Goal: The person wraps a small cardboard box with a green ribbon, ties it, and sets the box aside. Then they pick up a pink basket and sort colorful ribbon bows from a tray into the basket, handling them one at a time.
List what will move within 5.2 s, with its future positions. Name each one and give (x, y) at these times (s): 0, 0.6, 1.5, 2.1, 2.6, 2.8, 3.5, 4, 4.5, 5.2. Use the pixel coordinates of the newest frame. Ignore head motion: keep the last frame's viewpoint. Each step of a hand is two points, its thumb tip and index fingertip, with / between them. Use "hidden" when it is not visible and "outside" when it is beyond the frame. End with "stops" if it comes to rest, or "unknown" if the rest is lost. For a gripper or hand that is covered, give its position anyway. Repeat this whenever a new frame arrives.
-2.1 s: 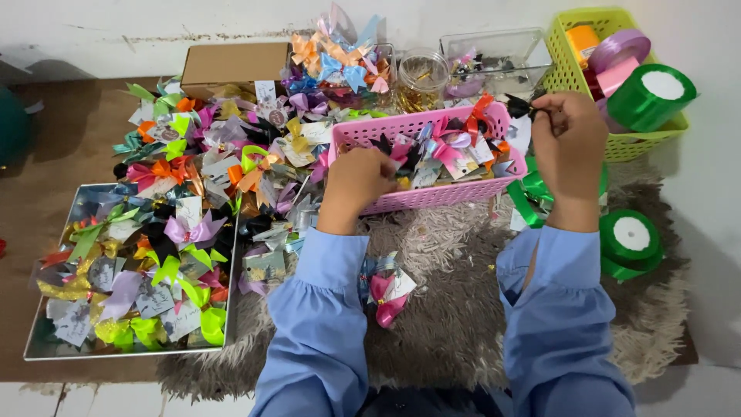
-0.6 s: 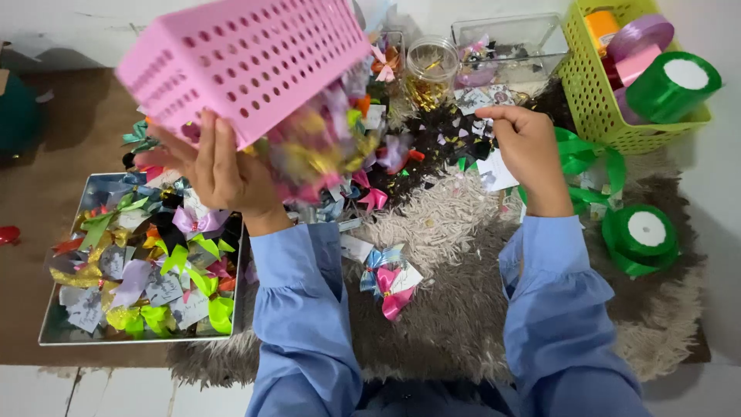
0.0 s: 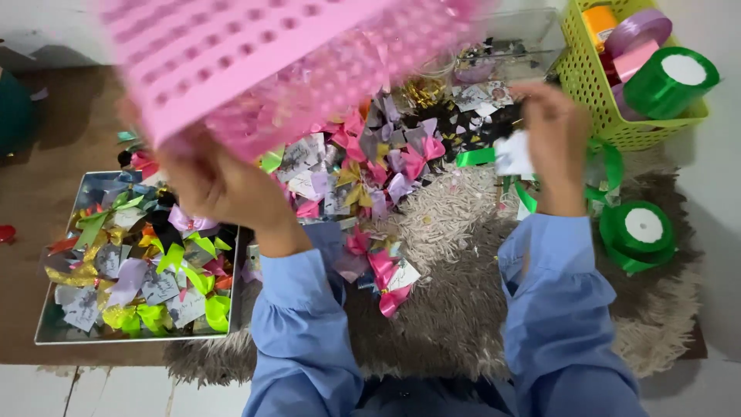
pink plastic basket: (295, 58) (507, 198) (454, 177) (452, 175) stops
black bow with tag: (512, 141) outside (446, 148) (376, 181) (363, 177) stops
lavender ribbon scrap: hidden hidden (393, 238) (393, 238) (382, 234) (378, 233) (464, 147) (572, 194) stops
left hand: (204, 135)/(185, 120) (405, 168)/(414, 147) (387, 165)/(365, 140) (360, 197)/(343, 151) (341, 194)/(334, 150) (347, 210)/(337, 156) (371, 230)/(373, 199) (353, 220)/(371, 193) (330, 211)/(353, 188) (363, 197)/(352, 188)
right hand: (536, 112)/(512, 88) outside (472, 144)/(462, 112) (395, 171)/(394, 168) (382, 234)/(387, 228) (401, 246)/(395, 235) (470, 159)/(464, 154) (569, 132)/(598, 102) (365, 238)/(367, 232) (382, 205)/(390, 198)

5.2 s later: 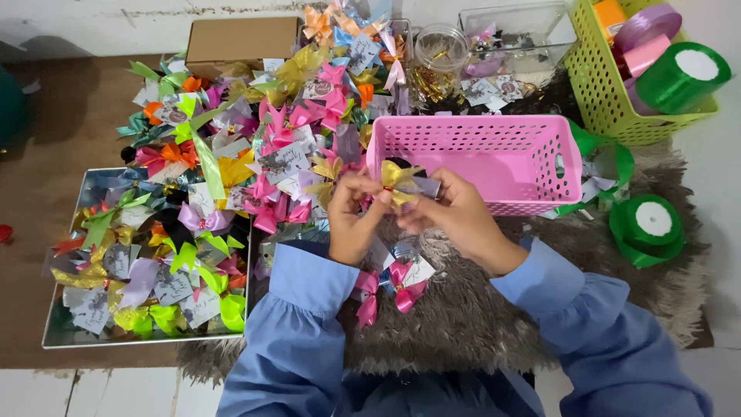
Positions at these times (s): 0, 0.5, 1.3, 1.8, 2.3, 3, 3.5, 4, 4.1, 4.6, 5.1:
small grey paper tag: (405, 247) (405, 247) (405, 247) (383, 232) (614, 132) (596, 168) stops
light blue bow with tag: (390, 276) (390, 276) (390, 276) (390, 276) (390, 276) (382, 240) (416, 118) (430, 119) (429, 119) (446, 99) (460, 134)
pink bow with tag: (409, 281) (409, 281) (409, 281) (409, 281) (409, 281) (403, 253) (410, 153) (419, 185) (418, 182) (408, 179) (401, 181)
left hand: (388, 191)/(376, 182) (378, 194)/(369, 177) (355, 199)/(371, 182) (355, 203)/(369, 186) (372, 199)/(378, 191) (411, 156)/(409, 151) (416, 152)/(405, 101) (423, 155)/(418, 104) (420, 150)/(418, 111) (412, 174)/(401, 155) (403, 168)/(406, 154)
right hand: (409, 199)/(416, 192) (416, 171)/(409, 157) (409, 201)/(399, 199) (394, 246)/(393, 248) (627, 128)/(657, 94) (400, 239)/(389, 236) (425, 147)/(432, 120) (455, 120)/(459, 95) (455, 117)/(460, 94) (465, 108)/(475, 88) (481, 133)/(479, 111)

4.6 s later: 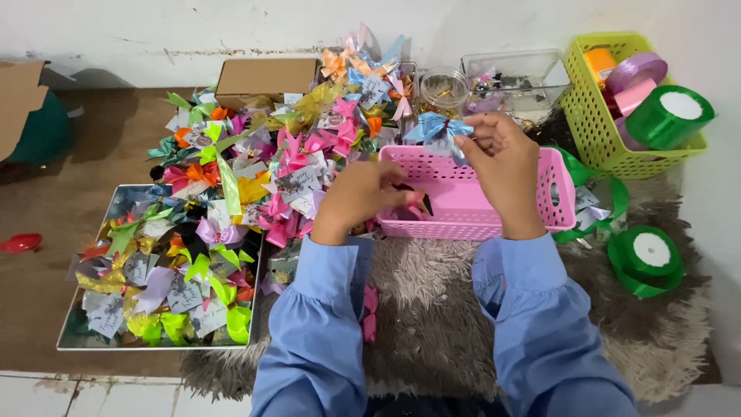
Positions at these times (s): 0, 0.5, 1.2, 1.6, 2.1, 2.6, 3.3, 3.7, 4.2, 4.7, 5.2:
light blue bow with tag: (443, 131) (459, 163) (411, 190) (422, 192) stops
gold glitter bow with tag: hidden hidden hidden hidden (356, 187) (418, 137) (429, 144) (426, 156) (435, 162) (451, 151) (446, 166)
pink bow with tag: hidden hidden hidden hidden (366, 152) (382, 166) (425, 117) (439, 121) (449, 125) (439, 114) (403, 126)
left hand: (413, 198)/(405, 180) (407, 194)/(410, 181) (344, 165)/(349, 153) (352, 192)/(347, 177) (357, 154)/(358, 139) (372, 142)/(374, 147) (403, 154)/(404, 147) (418, 164)/(418, 155) (409, 158)/(427, 157) (416, 155)/(419, 141) (393, 146)/(383, 127)
right hand: (462, 140)/(471, 123) (477, 162)/(476, 143) (419, 192)/(417, 179) (420, 174)/(416, 168) (380, 198)/(378, 175) (421, 164)/(411, 159) (428, 171)/(433, 157) (443, 162)/(438, 139) (434, 162)/(439, 146) (462, 155)/(464, 137) (456, 171)/(453, 157)

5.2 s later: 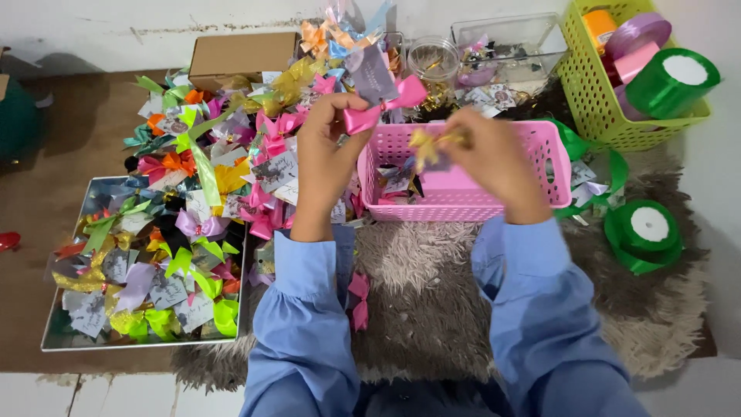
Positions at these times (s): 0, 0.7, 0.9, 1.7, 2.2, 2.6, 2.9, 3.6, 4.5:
gold glitter bow with tag: (433, 145) (416, 187) stops
pink bow with tag: (383, 102) (387, 123) (406, 135) (447, 174) stops
pink bow with white tag: hidden hidden hidden (287, 147) (290, 151) (286, 112) (388, 114) (410, 125) (423, 147)
left hand: (375, 124)/(363, 105) (376, 117)/(369, 110) (400, 129)/(392, 118) (288, 153)/(278, 141) (294, 166)/(290, 143) (287, 118)/(280, 112) (372, 135)/(377, 128) (397, 134)/(382, 108) (401, 141)/(402, 131)
right hand: (445, 150)/(441, 134) (462, 111)/(445, 108) (429, 148)/(433, 109) (464, 163)/(455, 160) (450, 153)/(446, 143) (442, 145)/(437, 136) (423, 126)/(405, 125) (406, 149)/(412, 136) (407, 144)/(410, 124)

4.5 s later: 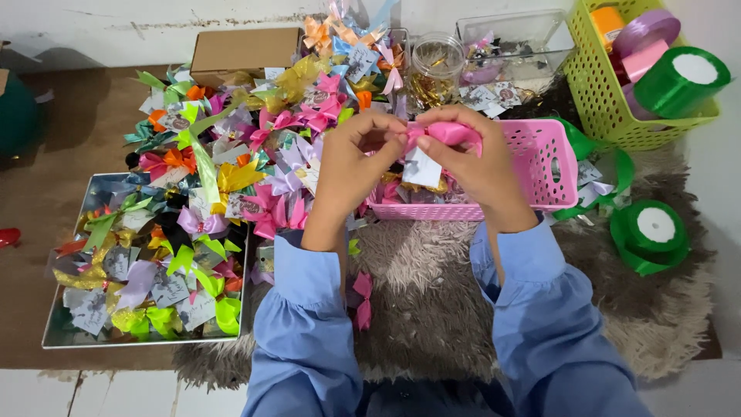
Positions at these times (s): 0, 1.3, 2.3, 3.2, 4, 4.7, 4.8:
pink bow with white tag: (428, 145) (430, 145) (477, 178) hidden hidden hidden hidden
lavender bow with tag: hidden hidden (319, 149) (416, 146) (422, 145) (428, 145) (428, 147)
left hand: (406, 139)/(407, 129) (422, 142)/(413, 125) (321, 162)/(316, 148) (377, 118)/(407, 103) (415, 153)/(400, 116) (422, 151)/(415, 123) (420, 151)/(413, 122)
right hand: (412, 143)/(416, 122) (438, 146)/(449, 131) (465, 166)/(467, 163) (427, 157)/(427, 138) (446, 161)/(437, 161) (439, 149)/(443, 133) (441, 150)/(439, 136)

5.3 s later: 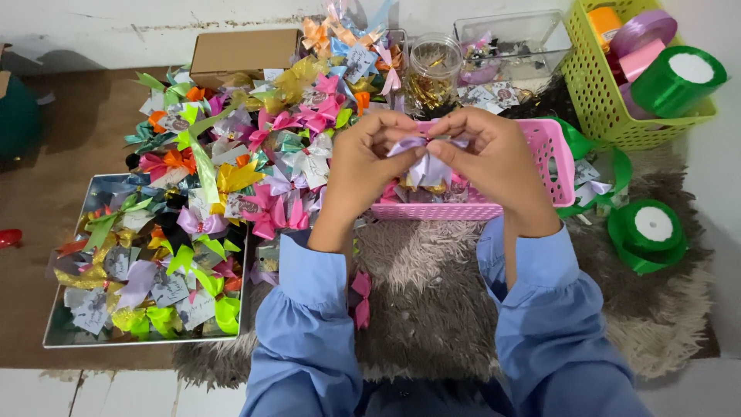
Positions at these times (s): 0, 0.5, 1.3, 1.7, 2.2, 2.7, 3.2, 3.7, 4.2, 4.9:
lavender bow with tag: (426, 154) (432, 155) (513, 157) (497, 173) (494, 173) (509, 171) stops
white bow with tag: (310, 161) (310, 161) (310, 161) (310, 161) (309, 158) (306, 121) (422, 145) (426, 147) (407, 161) (401, 179)
left hand: (424, 152)/(415, 124) (426, 153)/(418, 127) (302, 142)/(296, 126) (294, 142)/(285, 128) (290, 160)/(286, 138) (296, 133)/(296, 115) (424, 159)/(423, 128) (416, 143)/(415, 123) (303, 131)/(294, 112) (311, 150)/(316, 134)
right hand: (433, 149)/(433, 134) (438, 143)/(438, 139) (528, 137)/(532, 127) (507, 152)/(507, 156) (487, 154)/(487, 158) (478, 141)/(473, 126) (426, 145)/(427, 122) (432, 138)/(434, 122) (417, 162)/(411, 142) (395, 181)/(403, 175)

